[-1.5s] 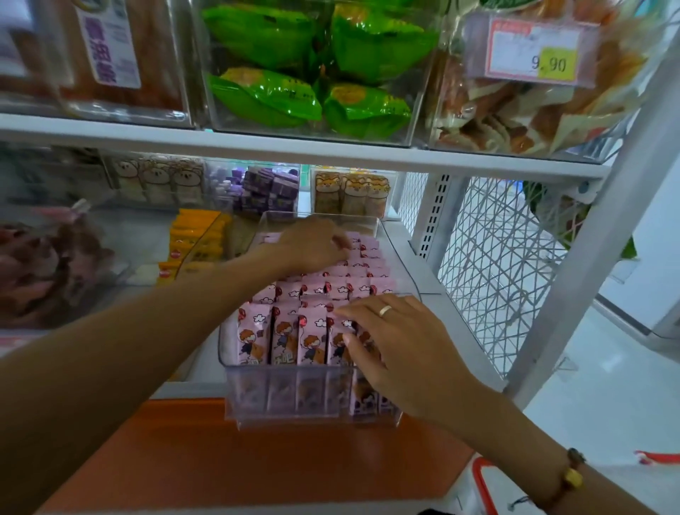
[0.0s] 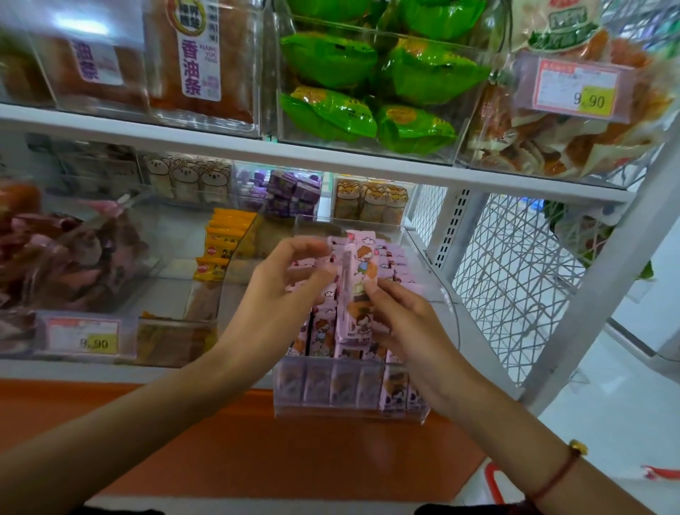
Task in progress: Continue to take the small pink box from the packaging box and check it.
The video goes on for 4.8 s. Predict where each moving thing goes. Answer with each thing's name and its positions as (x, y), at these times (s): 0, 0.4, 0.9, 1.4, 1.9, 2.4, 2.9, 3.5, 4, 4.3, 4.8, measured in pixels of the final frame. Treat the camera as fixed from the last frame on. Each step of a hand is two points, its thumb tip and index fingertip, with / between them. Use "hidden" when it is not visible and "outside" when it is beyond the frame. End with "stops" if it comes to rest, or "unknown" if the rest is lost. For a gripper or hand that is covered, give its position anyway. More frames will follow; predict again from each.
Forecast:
small pink snack pack: (359, 287) (357, 275) (353, 285) (361, 298) (358, 281) (369, 276) (355, 265) (325, 228) (376, 235) (385, 254) hidden
left hand: (333, 262)/(332, 242) (364, 300)/(348, 257) (364, 307)/(359, 261) (364, 288)/(362, 273) (357, 300)/(358, 262) (364, 273)/(350, 235) (354, 293)/(354, 252) (326, 225)/(312, 206) (384, 231)/(377, 211) (391, 270)/(382, 241) (390, 259)/(385, 260)
right hand: (366, 284)/(350, 283) (363, 285)/(357, 274) (365, 287)/(372, 266) (372, 279)/(370, 256) (363, 310)/(376, 263) (392, 284)/(382, 271) (362, 307)/(387, 243) (389, 279)/(390, 239) (365, 280)/(378, 286) (374, 329)/(368, 297) (389, 348)/(380, 311)

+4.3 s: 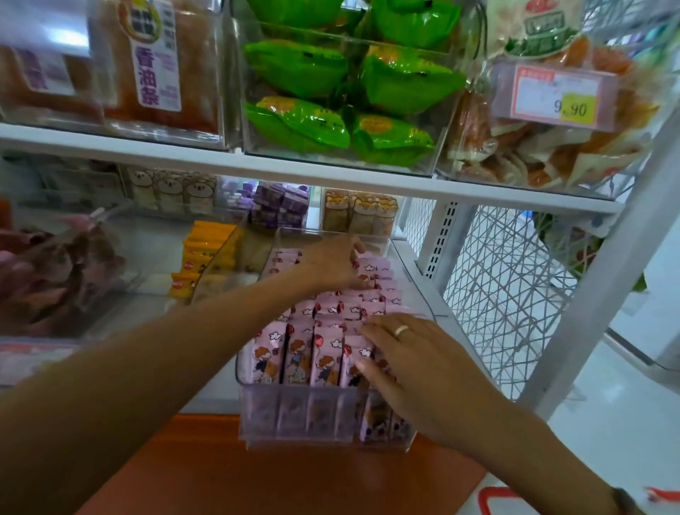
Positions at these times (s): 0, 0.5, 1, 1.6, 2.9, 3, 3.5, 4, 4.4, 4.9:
small pink snack pack: hidden hidden (371, 272) (300, 289) (313, 285) (313, 273) (320, 288) (326, 310) (312, 273) (327, 259)
left hand: (374, 284)/(366, 254) (373, 273)/(369, 273) (371, 249)/(369, 245) (285, 258)/(286, 243) (320, 314)/(316, 268) (316, 302)/(318, 265) (319, 309)/(323, 266) (341, 329)/(340, 270) (324, 309)/(314, 274) (307, 260)/(291, 229)
right hand: (351, 352)/(346, 316) (366, 373)/(359, 331) (422, 325)/(434, 287) (300, 296)/(298, 264) (303, 303)/(323, 272) (312, 291)/(318, 271) (321, 300)/(330, 254) (340, 281)/(339, 284) (327, 304)/(344, 246) (378, 298)/(386, 252)

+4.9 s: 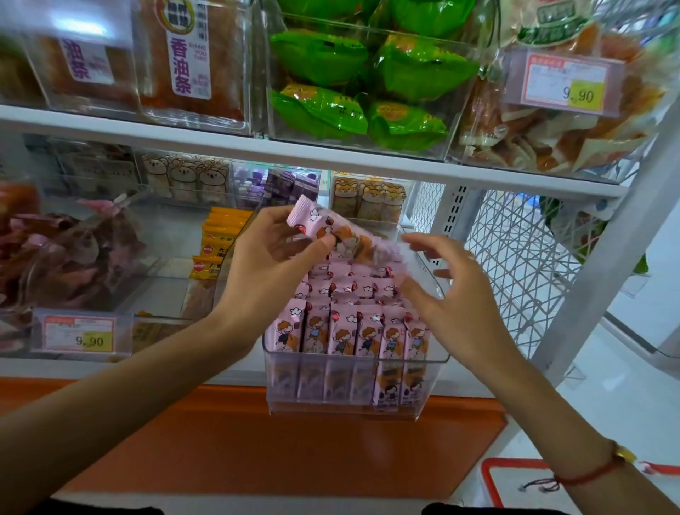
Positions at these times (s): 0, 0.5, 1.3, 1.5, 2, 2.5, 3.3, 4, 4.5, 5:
small pink snack pack: (346, 238) (378, 249) hidden hidden hidden hidden hidden hidden hidden hidden
small pink snack pack: hidden hidden hidden (383, 262) (360, 263) (354, 258) (373, 281) (381, 281) (408, 241) (405, 257)
left hand: (329, 239)/(313, 211) (380, 252)/(376, 226) (391, 279)/(387, 274) (385, 226)/(387, 225) (340, 250)/(337, 216) (359, 278)/(351, 248) (372, 275)/(385, 281) (386, 292)/(380, 246) (404, 269)/(382, 232) (393, 307)/(384, 290)
right hand: (393, 275)/(400, 233) (439, 290)/(432, 272) (434, 290)/(432, 276) (435, 279)/(440, 254) (349, 266)/(347, 247) (357, 264)/(350, 243) (375, 258)/(367, 266) (381, 253)/(373, 265) (420, 251)/(434, 217) (409, 259)/(422, 236)

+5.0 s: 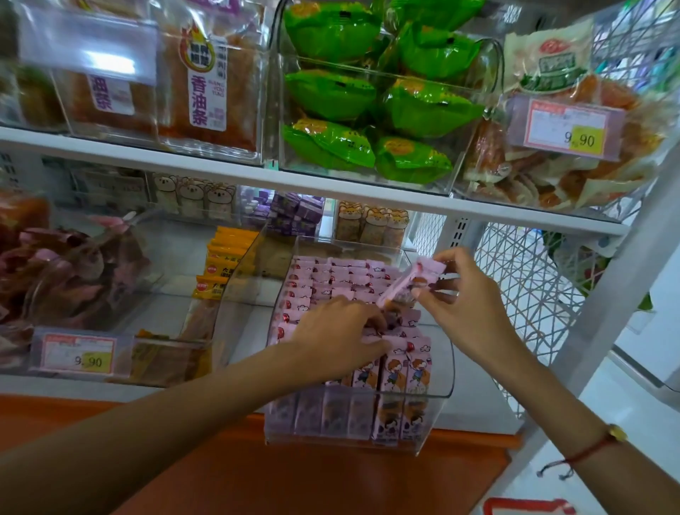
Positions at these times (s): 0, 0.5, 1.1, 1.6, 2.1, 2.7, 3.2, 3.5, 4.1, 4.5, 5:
small pink snack pack: hidden hidden hidden (400, 288) (378, 306) (371, 293) (371, 314) (365, 295) (375, 310) (420, 282) (397, 301)
left hand: (396, 337)/(386, 318) (351, 303)/(363, 267) (284, 310)/(299, 293) (395, 311)/(376, 245) (384, 332)/(377, 283) (364, 320)/(366, 290) (372, 315)/(374, 319) (363, 323)/(358, 287) (384, 324)/(378, 284) (371, 320)/(376, 291) (391, 352)/(388, 326)
right hand: (413, 289)/(426, 266) (391, 310)/(379, 297) (373, 321)/(374, 317) (427, 253)/(424, 254) (426, 271)/(408, 270) (381, 285)/(378, 264) (386, 286)/(374, 278) (370, 317)/(375, 272) (379, 291)/(377, 248) (421, 275)/(454, 245) (373, 310)/(396, 286)

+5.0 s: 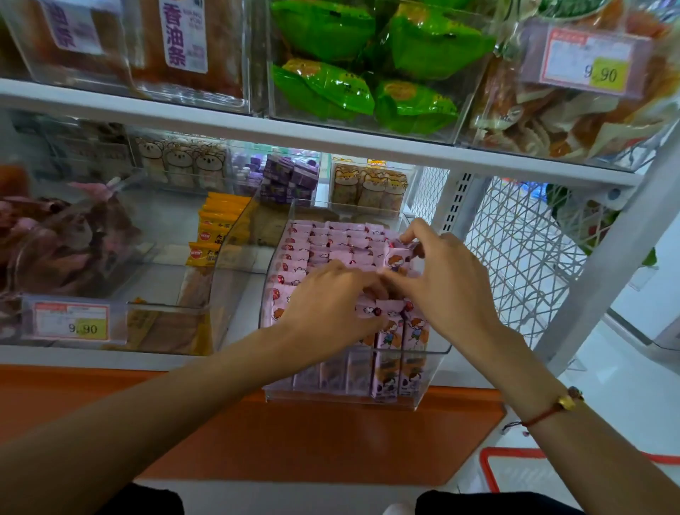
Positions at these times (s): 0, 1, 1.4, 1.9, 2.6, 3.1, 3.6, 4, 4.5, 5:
small pink snack pack: (387, 354) (422, 266) (401, 253) (385, 259) (394, 257) (400, 257) (413, 263) (416, 259) (392, 329) (386, 347)
left hand: (392, 312)/(389, 287) (393, 278)/(385, 241) (385, 271)/(376, 247) (381, 285)/(379, 237) (370, 275)/(380, 247) (407, 283)/(387, 218) (427, 282)/(411, 254) (386, 303)/(382, 267) (358, 316)/(370, 300) (363, 317)/(370, 297)
right hand: (373, 271)/(397, 246) (467, 216)/(467, 221) (436, 232)/(421, 222) (415, 238)/(415, 220) (412, 247)/(401, 233) (420, 226)/(407, 233) (430, 236)/(396, 248) (425, 250)/(431, 219) (368, 314)/(378, 285) (392, 324)/(388, 303)

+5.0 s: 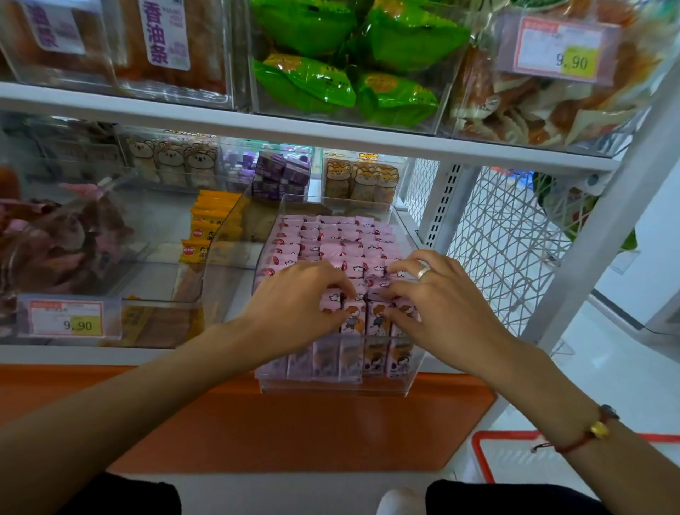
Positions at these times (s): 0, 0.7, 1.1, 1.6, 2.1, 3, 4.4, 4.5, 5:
small pink snack pack: hidden hidden hidden (375, 182) (332, 258) (351, 254) (324, 219) (335, 219) (343, 231)
left hand: (352, 306)/(360, 286) (378, 224)/(389, 215) (380, 220)/(377, 219) (349, 156)/(352, 157) (312, 226)/(317, 222) (355, 278)/(338, 228) (328, 236)/(332, 216) (333, 228)/(314, 200) (330, 224)/(338, 222)
right hand: (381, 312)/(377, 292) (420, 283)/(421, 270) (420, 277)/(419, 274) (436, 244)/(443, 234) (333, 249)/(330, 236) (341, 248)/(361, 229) (334, 267)/(342, 224) (354, 244)/(347, 225) (392, 227)/(390, 216)

